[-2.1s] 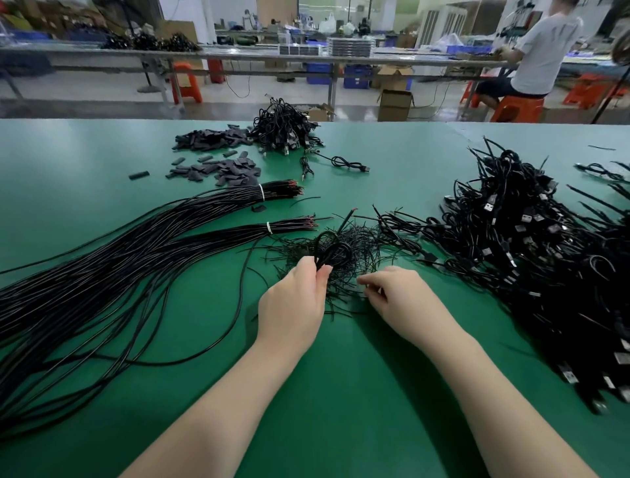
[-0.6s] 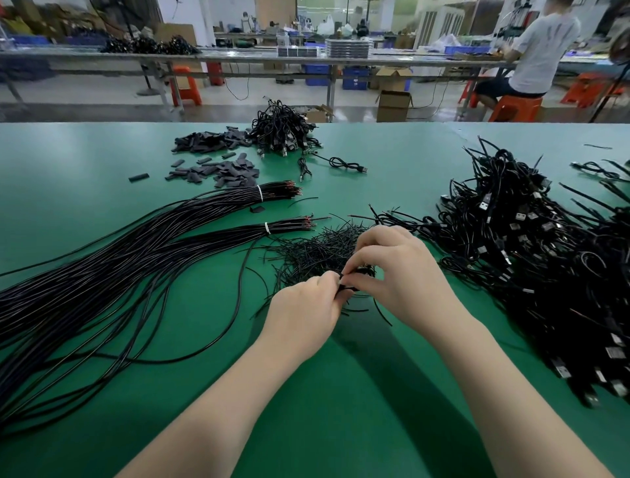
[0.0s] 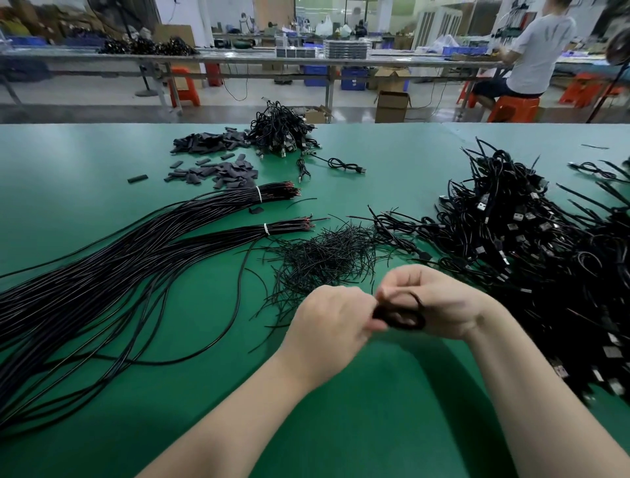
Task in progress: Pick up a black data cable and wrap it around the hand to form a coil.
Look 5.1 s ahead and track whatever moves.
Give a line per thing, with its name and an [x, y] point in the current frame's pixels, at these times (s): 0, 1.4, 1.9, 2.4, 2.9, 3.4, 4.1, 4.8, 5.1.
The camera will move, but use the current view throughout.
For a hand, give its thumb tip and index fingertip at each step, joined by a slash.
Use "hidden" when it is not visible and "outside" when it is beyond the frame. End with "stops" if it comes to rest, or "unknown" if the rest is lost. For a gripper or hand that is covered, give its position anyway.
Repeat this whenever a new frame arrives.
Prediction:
black USB data cable: [390, 312] [329, 267] [328, 263] [328, 262] [325, 267] [325, 262] [333, 268] [327, 262] [330, 263]
black twist tie: [379, 304] [329, 272] [328, 270] [330, 268] [331, 271] [325, 268] [336, 275] [329, 269] [332, 270]
left hand: [384, 304]/[366, 304] [320, 261]/[332, 269] [322, 262]/[334, 261] [319, 261]/[327, 258] [324, 261]/[327, 254] [318, 260]/[329, 269] [331, 267]/[331, 261] [320, 260]/[321, 257] [324, 261]/[325, 254]
right hand: [386, 297]/[379, 301] [345, 271]/[336, 272] [344, 270]/[333, 268] [331, 266]/[330, 282] [332, 275]/[330, 276] [336, 274]/[331, 272] [335, 274]/[338, 283] [334, 255]/[322, 280] [333, 268]/[335, 282]

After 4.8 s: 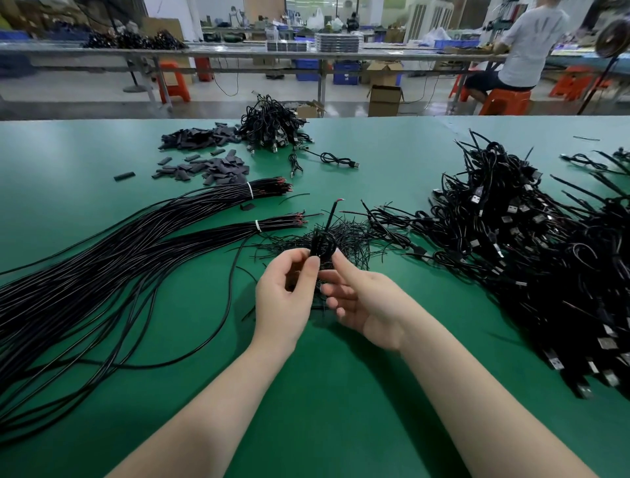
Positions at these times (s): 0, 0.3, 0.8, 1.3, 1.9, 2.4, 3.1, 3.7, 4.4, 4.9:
black USB data cable: [320, 258] [323, 260] [318, 259] [324, 260] [336, 255] hidden hidden hidden hidden hidden
black USB data cable: hidden hidden hidden hidden hidden hidden hidden hidden [114, 257] [44, 193]
left hand: [312, 256]/[314, 254] [317, 258]/[317, 251] [310, 254]/[319, 261] [323, 257]/[336, 260] [318, 259]/[338, 263] [320, 283]/[334, 257] [179, 238]/[183, 221] [129, 265]/[115, 263] [107, 256]/[106, 259] [25, 189]/[28, 189]
right hand: [327, 252]/[315, 277] [326, 265]/[328, 279] [324, 264]/[325, 269] [337, 264]/[333, 261] [326, 266]/[320, 254] outside [398, 293]/[393, 282] [398, 295]/[391, 288] stops

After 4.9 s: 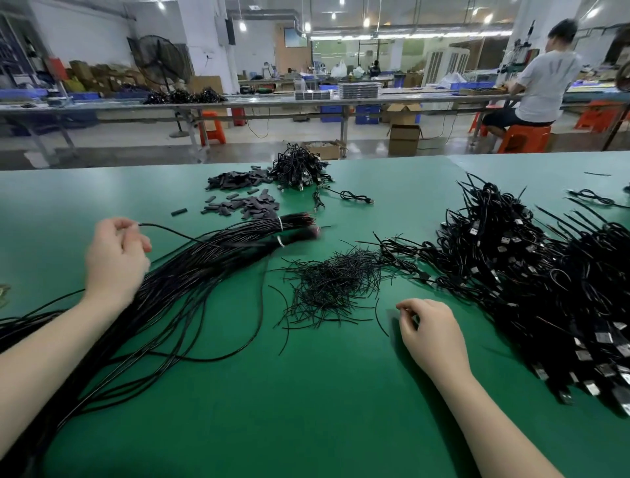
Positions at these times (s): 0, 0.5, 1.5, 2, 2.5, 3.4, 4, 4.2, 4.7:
black USB data cable: [141, 226] [138, 230] [108, 172] [208, 265] [294, 152] [343, 307] [351, 241] [315, 251] [314, 239]
left hand: [131, 223]/[132, 223] [127, 232]/[133, 232] [82, 190]/[98, 210] [216, 265]/[217, 269] [183, 269]/[193, 284] [339, 218]/[360, 236] [339, 222]/[363, 234] [321, 200]/[345, 224] [318, 194]/[349, 208]
right hand: [406, 312]/[399, 308] [406, 311]/[400, 309] [405, 309]/[398, 307] [234, 284]/[248, 230] unknown

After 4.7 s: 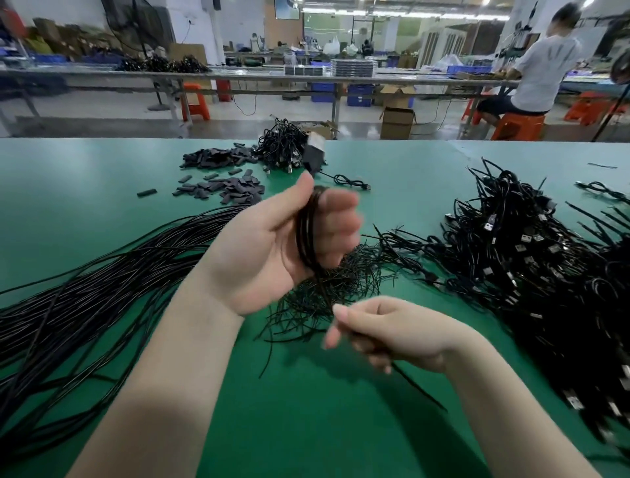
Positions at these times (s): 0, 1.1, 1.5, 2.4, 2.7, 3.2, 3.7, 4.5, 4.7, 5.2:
black USB data cable: [308, 239] [354, 268] [377, 314] [305, 276] [319, 278] [328, 293] [345, 308] [323, 290] stops
black twist tie: hidden hidden hidden [357, 311] [363, 303] [335, 292] [338, 305] [326, 293] [324, 291] [317, 290]
left hand: [316, 177]/[363, 199] [360, 231]/[376, 257] [363, 315]/[388, 276] [303, 288]/[316, 296] [316, 291]/[314, 314] [327, 297]/[318, 320] [342, 318]/[328, 328] [307, 286]/[322, 299] [308, 282]/[315, 290] [307, 284]/[315, 285]
right hand: [331, 307]/[335, 345] [337, 276]/[338, 272] [362, 319]/[373, 340] [353, 308]/[359, 309] [370, 300]/[363, 301] [343, 290]/[335, 288] [343, 301]/[335, 299] [325, 294]/[351, 291] [327, 290]/[348, 291] [313, 296]/[308, 301]

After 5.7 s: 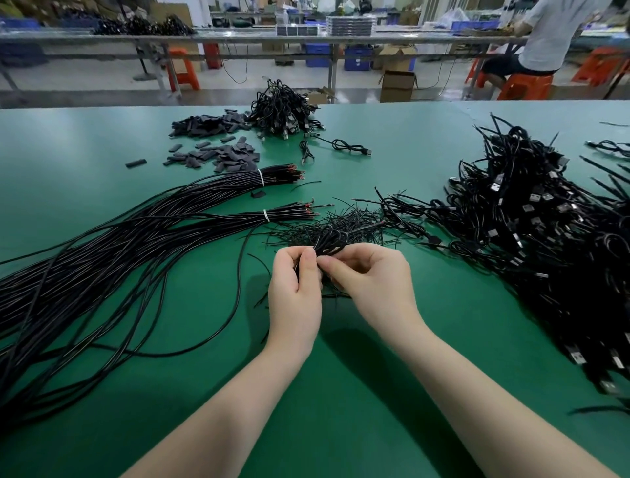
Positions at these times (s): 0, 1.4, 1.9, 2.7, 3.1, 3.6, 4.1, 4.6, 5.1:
black USB data cable: [323, 255] [329, 270] [319, 276] [324, 270] [337, 273] [337, 271] [326, 269] [337, 269] [326, 270]
black twist tie: [318, 259] [333, 257] [327, 258] [331, 257] [338, 259] [343, 262] [330, 255] [342, 262] [331, 257]
left hand: [306, 247]/[313, 255] [329, 243]/[338, 265] [330, 242]/[334, 266] [331, 256]/[332, 253] [340, 265]/[347, 261] [340, 265]/[339, 260] [326, 252]/[333, 255] [341, 266]/[344, 259] [331, 251]/[334, 268]
right hand: [318, 259]/[325, 268] [328, 261]/[335, 266] [332, 262]/[331, 259] [337, 242]/[336, 238] [337, 259]/[343, 276] [339, 269]/[348, 272] [336, 236]/[344, 265] [338, 261]/[348, 275] [338, 256]/[341, 264]

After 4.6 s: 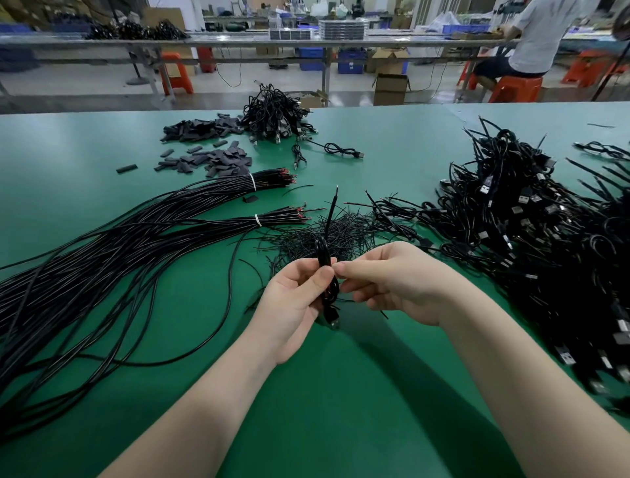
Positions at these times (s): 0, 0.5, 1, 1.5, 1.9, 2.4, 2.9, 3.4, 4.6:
black USB data cable: [327, 274] [317, 275] [322, 274] [314, 277] [322, 280] [325, 273] [549, 110] hidden hidden
black twist tie: [332, 267] [322, 262] [327, 261] [318, 258] [324, 265] [325, 276] hidden hidden hidden
left hand: [331, 271]/[334, 264] [321, 256]/[325, 272] [325, 265]/[329, 262] [318, 253]/[324, 262] [323, 255]/[344, 267] [326, 275]/[336, 268] [318, 267]/[338, 260] [336, 283]/[351, 275] [169, 214]/[168, 213]
right hand: [328, 266]/[338, 280] [328, 261]/[332, 269] [325, 257]/[334, 280] [332, 260]/[330, 264] [324, 265]/[319, 265] [319, 278]/[313, 259] [538, 115]/[521, 99] [621, 181]/outside [391, 289]/[379, 285]

